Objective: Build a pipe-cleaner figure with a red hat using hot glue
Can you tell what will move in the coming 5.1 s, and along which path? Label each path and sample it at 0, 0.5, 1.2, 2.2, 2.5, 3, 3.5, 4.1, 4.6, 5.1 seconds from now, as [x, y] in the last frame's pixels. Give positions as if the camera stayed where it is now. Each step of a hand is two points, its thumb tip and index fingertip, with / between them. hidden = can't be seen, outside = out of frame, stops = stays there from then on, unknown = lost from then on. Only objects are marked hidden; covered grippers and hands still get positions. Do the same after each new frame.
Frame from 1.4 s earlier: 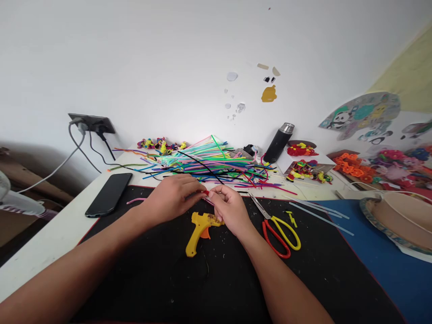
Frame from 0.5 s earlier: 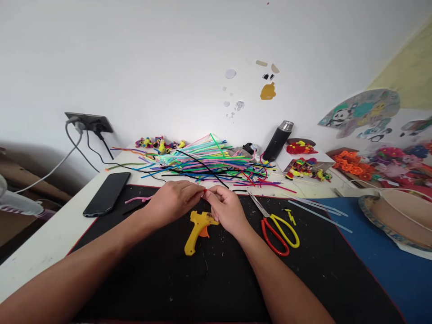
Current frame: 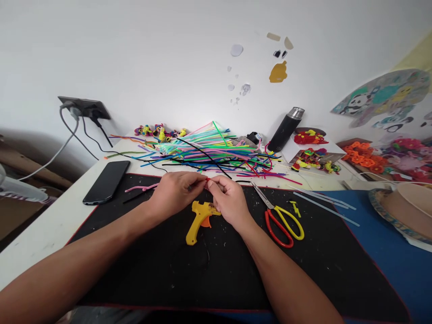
left hand: [204, 182]/[206, 182] [208, 180]/[204, 184] [209, 184]/[201, 190] [203, 184]/[204, 187] [204, 184]/[204, 186] [202, 184]/[204, 185] [206, 179]/[204, 182] [211, 181]/[205, 189] [209, 182]/[205, 186] [203, 177]/[203, 180]
right hand: [208, 181]/[206, 188] [206, 181]/[206, 189] [208, 184]/[206, 182] [209, 184]/[207, 184] [209, 184]/[207, 184] [208, 186]/[207, 185] [210, 180]/[206, 179] [210, 182]/[210, 183] stops

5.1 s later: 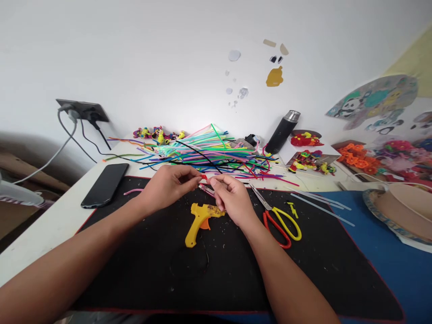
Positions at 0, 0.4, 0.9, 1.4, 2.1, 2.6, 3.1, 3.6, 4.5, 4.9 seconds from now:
small red pipe-cleaner piece: [204, 177] [205, 179] [208, 181] [207, 181] [205, 184] [199, 178] [202, 187] [171, 172] [172, 184] [171, 185]
left hand: [201, 180]/[202, 183] [203, 182]/[203, 185] [202, 180]/[203, 180] [202, 184]/[205, 183] [205, 183]/[205, 186] [201, 178]/[197, 181] [204, 188]/[201, 190] [172, 173]/[170, 174] [171, 183]/[168, 187] [170, 184]/[168, 189]
right hand: [211, 179]/[208, 185] [210, 180]/[209, 185] [210, 180]/[210, 186] [209, 182]/[210, 188] [206, 185]/[207, 190] [207, 182]/[208, 189] [203, 187]/[206, 191] [202, 185]/[206, 192] [197, 190]/[199, 198] [194, 192]/[196, 200]

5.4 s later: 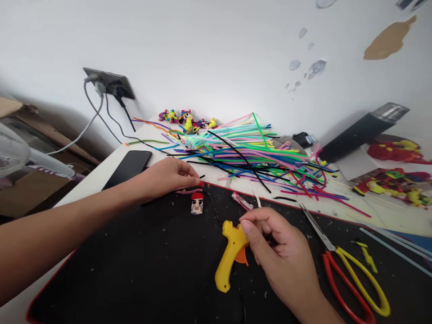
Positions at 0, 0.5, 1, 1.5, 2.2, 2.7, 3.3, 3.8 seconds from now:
yellow hot glue gun: [233, 246] [233, 246] [233, 246] [233, 246] [233, 243] [237, 248] [281, 253] [315, 252]
small red pipe-cleaner piece: [201, 184] [255, 202] [263, 205] [260, 202] [251, 177] [256, 213] hidden hidden
left hand: [204, 184]/[196, 187] [265, 203]/[249, 202] [272, 213]/[256, 210] [269, 217]/[260, 208] [257, 194]/[244, 180] [267, 234]/[253, 211] outside/[278, 280] unknown
right hand: [243, 221]/[240, 227] [258, 208]/[254, 211] [260, 209]/[254, 213] [256, 207]/[249, 211] [202, 296]/[214, 257] [213, 296]/[221, 280] [285, 292]/[270, 274] [318, 314]/[319, 275]

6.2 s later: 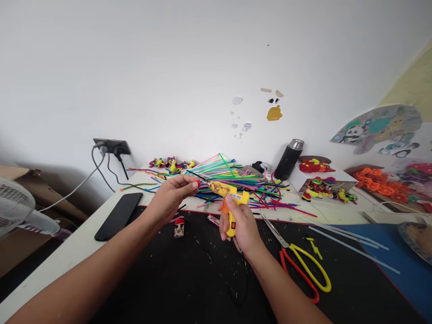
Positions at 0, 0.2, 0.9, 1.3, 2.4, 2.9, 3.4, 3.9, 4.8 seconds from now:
yellow hot glue gun: [230, 199] [230, 199] [230, 199] [230, 199] [230, 200] [229, 200] [217, 207] [214, 239] [193, 263]
small red pipe-cleaner piece: [198, 184] [199, 184] [200, 185] [200, 185] [199, 184] [198, 182] [158, 150] [189, 197] [207, 235]
left hand: [201, 184]/[198, 183] [202, 184]/[199, 184] [202, 185]/[200, 183] [202, 186]/[200, 183] [200, 183]/[198, 181] [200, 182]/[197, 181] [162, 154]/[157, 153] [189, 200]/[189, 199] [205, 235]/[208, 233]
right hand: [228, 194]/[217, 209] [228, 195]/[218, 212] [226, 195]/[220, 214] [226, 196]/[220, 215] [225, 195]/[221, 216] [224, 196]/[220, 216] [208, 210]/[209, 219] [210, 251]/[215, 242] [212, 234]/[211, 237]

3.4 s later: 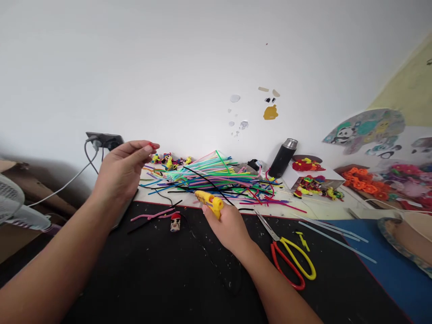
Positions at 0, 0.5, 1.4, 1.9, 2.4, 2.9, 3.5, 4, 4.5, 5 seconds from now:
yellow hot glue gun: [212, 202] [209, 233] [188, 256] stops
small red pipe-cleaner piece: [155, 146] [185, 193] [202, 229] [201, 232] [202, 222] [202, 200] [205, 204] [216, 195] [215, 198] [213, 200]
small figure head with red hat: [175, 221] [175, 221] [175, 221] [175, 221] [175, 221] [176, 219] [176, 218] [203, 202] [204, 205] [206, 207]
left hand: [159, 150]/[154, 149] [186, 196]/[185, 195] [200, 229]/[203, 227] [201, 231]/[205, 226] [186, 208]/[184, 211] [184, 224]/[169, 224] [178, 221]/[173, 222] [206, 208]/[203, 204] [207, 209]/[202, 200] [210, 210]/[203, 200]
right hand: [204, 206]/[205, 214] [205, 245]/[210, 236] [207, 228]/[206, 231] [204, 232]/[204, 236] [206, 223]/[208, 227] [204, 202]/[206, 206] [208, 205]/[209, 209] [219, 196]/[220, 200] [216, 199]/[219, 203] [215, 201]/[217, 205]

